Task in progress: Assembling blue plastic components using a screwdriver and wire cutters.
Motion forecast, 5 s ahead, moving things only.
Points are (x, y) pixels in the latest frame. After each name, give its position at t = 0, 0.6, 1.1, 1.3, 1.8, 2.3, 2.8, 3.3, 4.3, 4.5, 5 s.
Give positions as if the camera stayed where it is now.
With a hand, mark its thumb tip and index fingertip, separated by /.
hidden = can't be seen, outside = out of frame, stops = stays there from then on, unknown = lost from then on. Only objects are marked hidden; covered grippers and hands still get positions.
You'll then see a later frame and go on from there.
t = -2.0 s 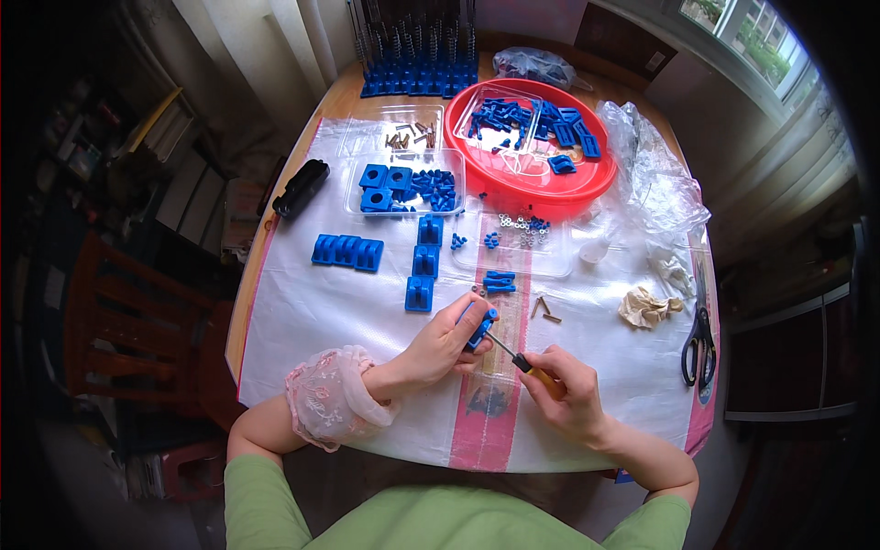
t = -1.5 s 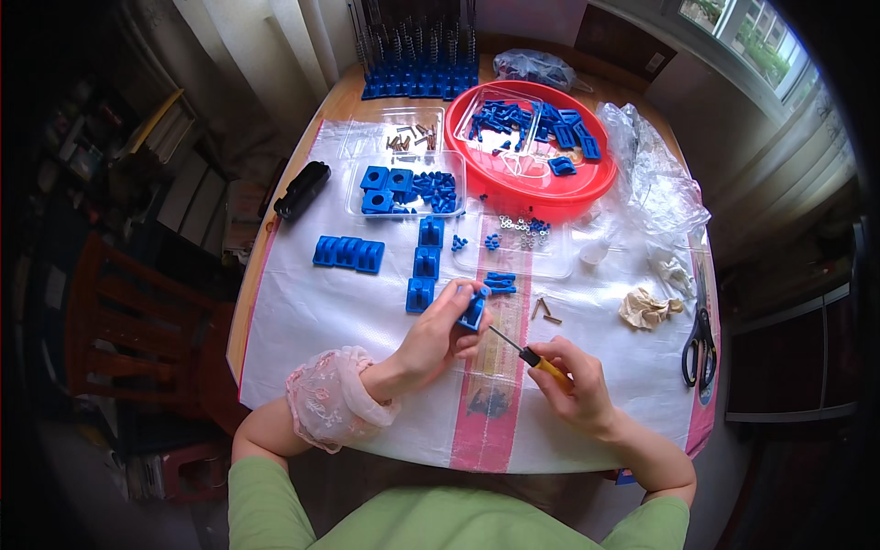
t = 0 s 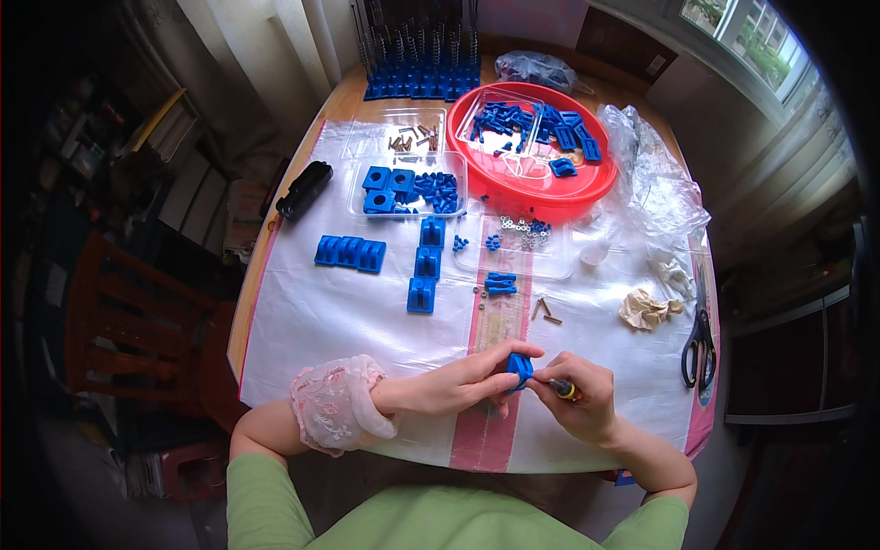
yellow-handled screwdriver: (561, 388) (551, 405) (549, 384) (540, 383) (534, 383) (533, 380) (567, 338) (597, 337) (599, 333) (603, 345) (574, 338)
blue plastic bracket with lever: (518, 370) (514, 371) (399, 239) (403, 238) stops
blue plastic bracket: (371, 256) (371, 256) hidden hidden hidden hidden (368, 255) (367, 256) (486, 351) (497, 350) (498, 345)
left hand: (517, 381)/(540, 353) (491, 386)/(506, 376) (390, 238)/(390, 228) (398, 236)/(395, 228) (401, 233)/(397, 224) (401, 235)/(395, 231) (371, 266)/(370, 237) (371, 274)/(373, 242) (487, 378)/(511, 327) (501, 374)/(517, 333) (493, 346)/(520, 323)
right hand: (532, 386)/(541, 375) (525, 404)/(528, 380) (534, 389)/(528, 362) (534, 391)/(525, 368) (533, 391)/(521, 371) (534, 389)/(522, 372) (565, 347)/(577, 341) (594, 349)/(601, 338) (589, 349)/(597, 333) (592, 342)/(600, 329) (574, 348)/(578, 342)

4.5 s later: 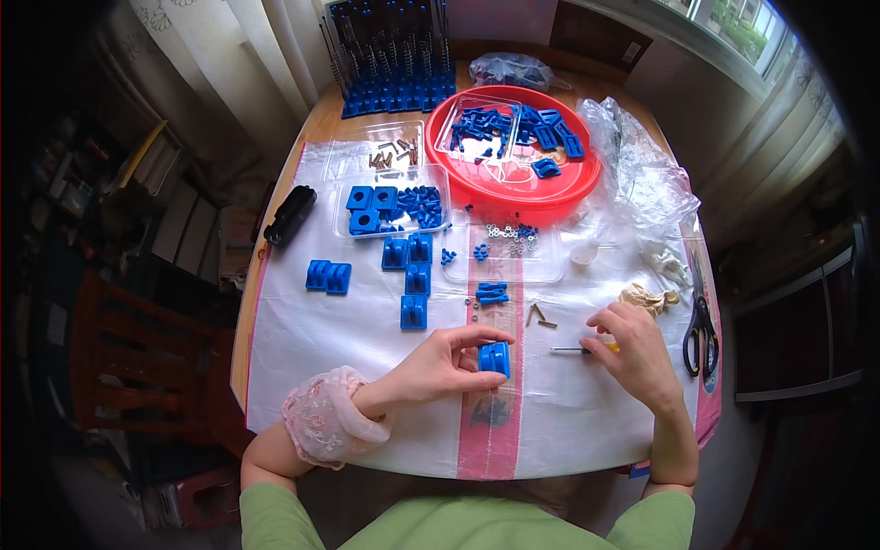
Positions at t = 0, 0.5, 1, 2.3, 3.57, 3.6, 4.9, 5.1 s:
yellow-handled screwdriver: (597, 349) (571, 345) (607, 348) stops
blue plastic bracket: (494, 360) (495, 355) (495, 355) (486, 325) (481, 315) (481, 315) (490, 329) (489, 330)
small blue plastic lever: (494, 300) (494, 300) (488, 299) (480, 350) (486, 393) (486, 391) (513, 335) (507, 341)
left hand: (499, 384)/(513, 341) (489, 357)/(514, 330) (483, 344)/(512, 329) (473, 321)/(493, 304) (471, 317)/(483, 290) (471, 316)/(483, 290) (482, 334)/(494, 304) (487, 346)/(498, 311)
right hand: (589, 342)/(596, 328) (572, 350)/(575, 344) (501, 310)/(503, 299) (494, 365)/(499, 352) (502, 397)/(513, 392) (500, 404)/(510, 401) (519, 351)/(529, 334) (511, 353)/(517, 336)

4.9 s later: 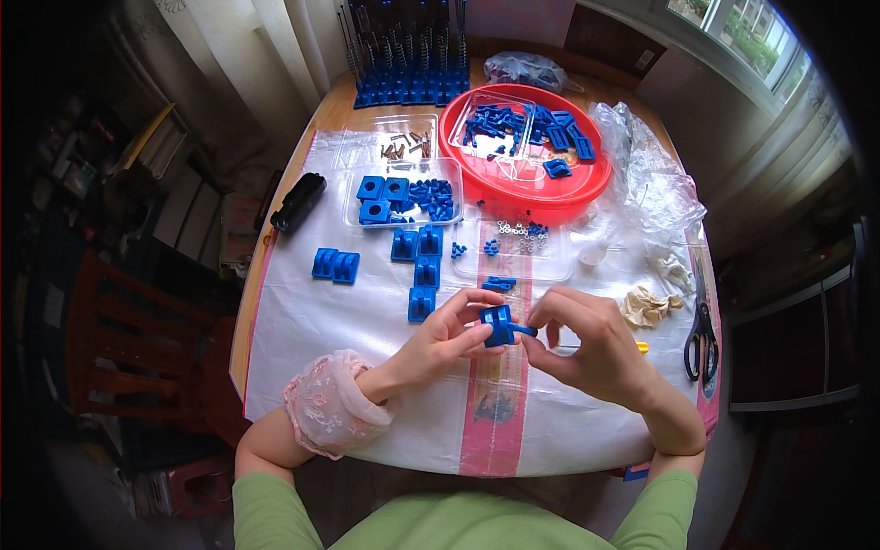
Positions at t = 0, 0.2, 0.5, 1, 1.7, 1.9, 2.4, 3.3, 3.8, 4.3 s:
small blue plastic lever: (523, 330) (516, 336) (513, 336) (509, 336) (505, 339) (505, 331) (503, 330) (513, 314) (506, 320) (499, 330)
left hand: (490, 329)/(501, 300) (494, 341)/(506, 307) (495, 342)/(506, 306) (494, 345)/(505, 327) (492, 347)/(497, 332) (493, 346)/(497, 326) (496, 350)/(497, 322) stops
right hand: (527, 346)/(538, 329) (519, 348)/(526, 332) (515, 350)/(524, 334) (512, 347)/(523, 333) (508, 350)/(517, 336) (510, 344)/(519, 329) (506, 342)/(513, 327) (509, 323)/(514, 316) (505, 330)/(509, 322) (502, 338)/(505, 326)

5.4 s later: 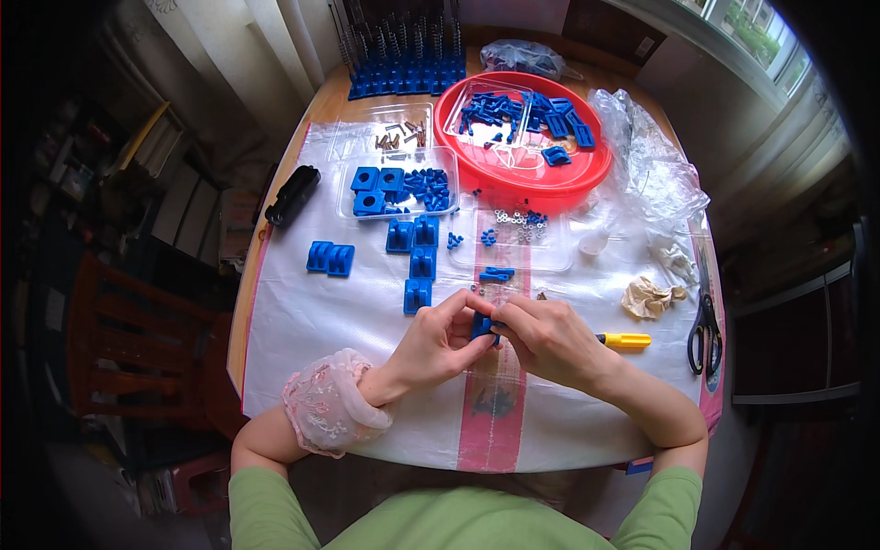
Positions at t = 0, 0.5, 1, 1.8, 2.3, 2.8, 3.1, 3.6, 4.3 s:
blue plastic bracket: (483, 327) (497, 342) (498, 341) (488, 312) (483, 303) stops
small blue plastic lever: (494, 324) (498, 318) (499, 318) (506, 303) (501, 299) hidden hidden hidden (506, 304)
left hand: (489, 338)/(492, 314) (488, 329)/(512, 324) (489, 330)/(511, 327) (478, 300)/(490, 288) (492, 318)/(495, 291) (488, 324)/(504, 302) (490, 328)/(504, 305) (491, 330)/(504, 310) (489, 322)/(500, 299)
right hand: (508, 336)/(488, 304) (503, 321)/(502, 309) (502, 315)/(502, 313) (509, 305)/(511, 294) (504, 308)/(500, 293) stops

